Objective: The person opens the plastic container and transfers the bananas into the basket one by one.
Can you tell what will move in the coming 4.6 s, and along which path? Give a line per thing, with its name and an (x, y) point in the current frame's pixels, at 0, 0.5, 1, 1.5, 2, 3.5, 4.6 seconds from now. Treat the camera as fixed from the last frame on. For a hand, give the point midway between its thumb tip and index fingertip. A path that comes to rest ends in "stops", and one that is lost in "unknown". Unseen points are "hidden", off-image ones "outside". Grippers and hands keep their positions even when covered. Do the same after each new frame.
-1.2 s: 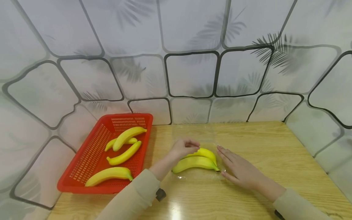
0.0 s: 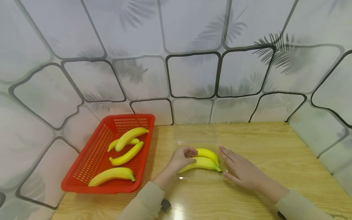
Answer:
left hand: (197, 157) (196, 162) (196, 164) (196, 164) (196, 164) (196, 165) (198, 162)

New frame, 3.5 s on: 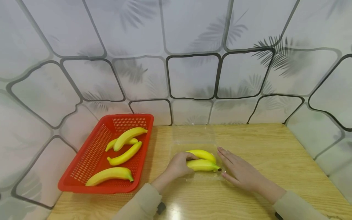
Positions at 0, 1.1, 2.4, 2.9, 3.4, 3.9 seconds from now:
large pale yellow banana with dark stem tip: (197, 165) (198, 161) (196, 153) (196, 154) (199, 151) (191, 140)
left hand: (194, 166) (196, 163) (196, 153) (196, 154) (199, 150) (191, 139)

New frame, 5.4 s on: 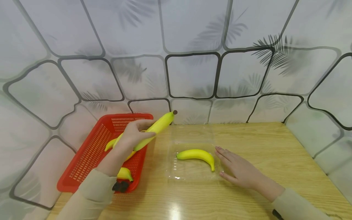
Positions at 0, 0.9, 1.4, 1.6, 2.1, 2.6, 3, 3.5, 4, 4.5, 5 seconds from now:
large pale yellow banana with dark stem tip: (151, 133) (132, 126) (129, 127) (128, 128) (129, 131) (129, 133) (130, 136) (131, 142) (123, 147) stops
left hand: (156, 127) (135, 121) (130, 123) (129, 126) (129, 130) (129, 133) (130, 135) (131, 134) (131, 131) (134, 127) (139, 124)

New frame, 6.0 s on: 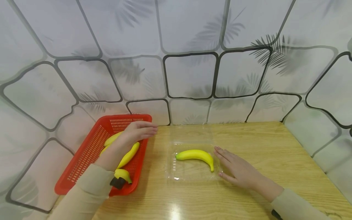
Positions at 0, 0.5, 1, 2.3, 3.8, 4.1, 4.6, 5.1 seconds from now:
left hand: (156, 128) (168, 131) (175, 134) (188, 142) (199, 146) (197, 147) (196, 151) (193, 154)

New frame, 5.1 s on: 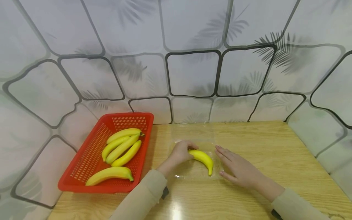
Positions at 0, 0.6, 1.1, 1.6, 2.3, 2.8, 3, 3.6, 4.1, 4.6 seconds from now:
small bright yellow banana: (198, 155) (198, 156) (198, 155) (198, 155) (198, 156) (198, 155) (198, 155) (198, 156) (200, 150) (202, 139)
left hand: (195, 153) (195, 155) (195, 155) (196, 154) (195, 156) (195, 155) (195, 154) (194, 156) (196, 151) (197, 142)

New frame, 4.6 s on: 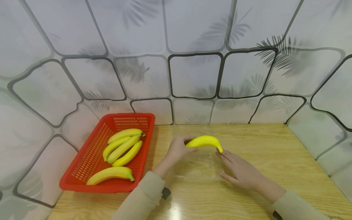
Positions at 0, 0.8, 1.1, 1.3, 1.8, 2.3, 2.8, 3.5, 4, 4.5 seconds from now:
small bright yellow banana: (203, 141) (199, 124) (187, 119) (179, 117) (157, 115) (139, 119) (129, 126) (127, 133) (129, 136) (129, 138)
left hand: (198, 143) (193, 128) (183, 123) (175, 121) (154, 118) (136, 122) (124, 129) (122, 136) (124, 139) (124, 140)

